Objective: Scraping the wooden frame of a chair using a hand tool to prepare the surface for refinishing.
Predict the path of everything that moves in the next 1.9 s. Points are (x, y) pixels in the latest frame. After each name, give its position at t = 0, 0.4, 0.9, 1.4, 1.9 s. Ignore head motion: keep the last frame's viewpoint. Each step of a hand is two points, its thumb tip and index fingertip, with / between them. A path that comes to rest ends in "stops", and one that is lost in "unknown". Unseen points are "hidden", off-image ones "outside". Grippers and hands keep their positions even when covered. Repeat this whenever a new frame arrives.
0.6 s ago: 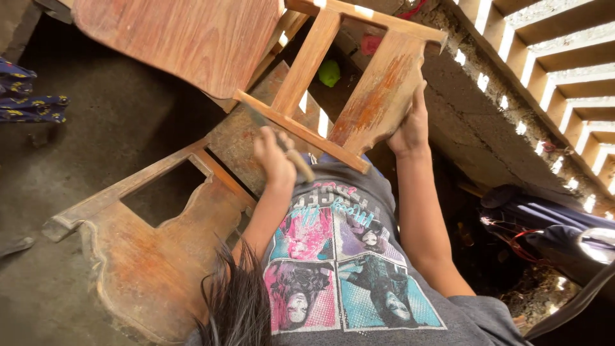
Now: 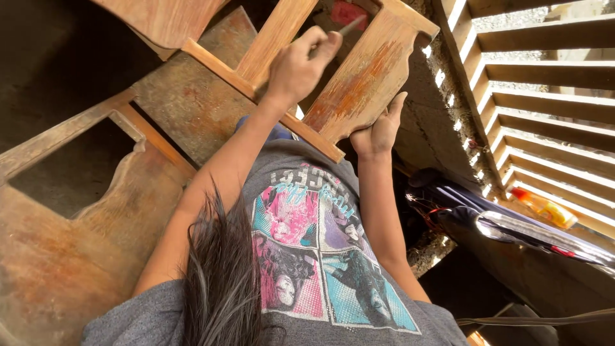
wooden chair frame piece with carved edge: (327, 62) (318, 62) (320, 59) (321, 56) (325, 49)
knife with wooden handle: (315, 51) (340, 23) (351, 21) (360, 13) (360, 18)
left hand: (332, 42)/(328, 52) (392, 31)/(365, 33) (398, 49)/(368, 37) (402, 31)/(384, 31) (399, 40)/(379, 39)
right hand: (405, 98)/(377, 77) (399, 93)/(375, 76) (395, 89)/(371, 75) (399, 87)/(375, 74) (404, 81)/(379, 67)

